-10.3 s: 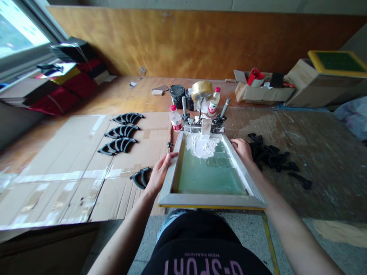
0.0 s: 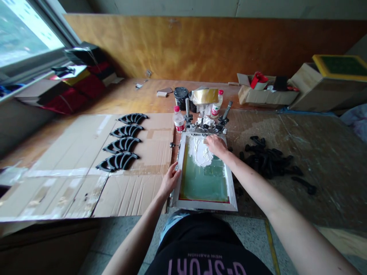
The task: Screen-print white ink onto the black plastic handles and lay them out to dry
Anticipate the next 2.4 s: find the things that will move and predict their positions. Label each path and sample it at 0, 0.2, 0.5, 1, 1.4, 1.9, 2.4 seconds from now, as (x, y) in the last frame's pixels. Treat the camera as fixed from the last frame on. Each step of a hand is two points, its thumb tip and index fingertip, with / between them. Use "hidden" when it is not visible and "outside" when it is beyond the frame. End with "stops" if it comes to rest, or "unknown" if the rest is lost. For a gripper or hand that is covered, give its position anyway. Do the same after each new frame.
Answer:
screen printing frame with green mesh: (204, 171) (203, 171) (204, 172) (210, 164) (223, 133) stops
small ink squeegee: (207, 142) (204, 158) (203, 157) (212, 121) stops
black plastic handle: hidden hidden hidden hidden (206, 157) (153, 181) (158, 184)
black plastic handle: hidden hidden hidden hidden hidden (246, 163) (208, 157)
left hand: (181, 170)/(178, 163) (181, 170)/(179, 164) (181, 170)/(178, 164) (169, 151)/(177, 153) (189, 151)/(193, 153) (159, 178)/(155, 187) (164, 138)/(169, 143)
right hand: (207, 145)/(206, 144) (209, 159)/(206, 161) (208, 159)/(204, 160) (224, 127)/(223, 121) (207, 161)/(207, 157) (248, 164)/(243, 165) (209, 160)/(208, 156)

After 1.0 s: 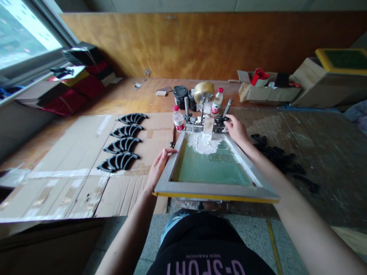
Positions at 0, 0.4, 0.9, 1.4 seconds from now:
screen printing frame with green mesh: (210, 164) (222, 133) stops
black plastic handle: hidden (206, 156) (153, 181) (158, 184)
black plastic handle: hidden hidden (247, 162) (208, 156)
left hand: (169, 151)/(177, 153) (188, 151)/(193, 153) (159, 178)/(156, 186) (163, 138)/(168, 143)
right hand: (224, 125)/(223, 120) (208, 160)/(207, 157) (249, 162)/(244, 163) (210, 159)/(208, 156)

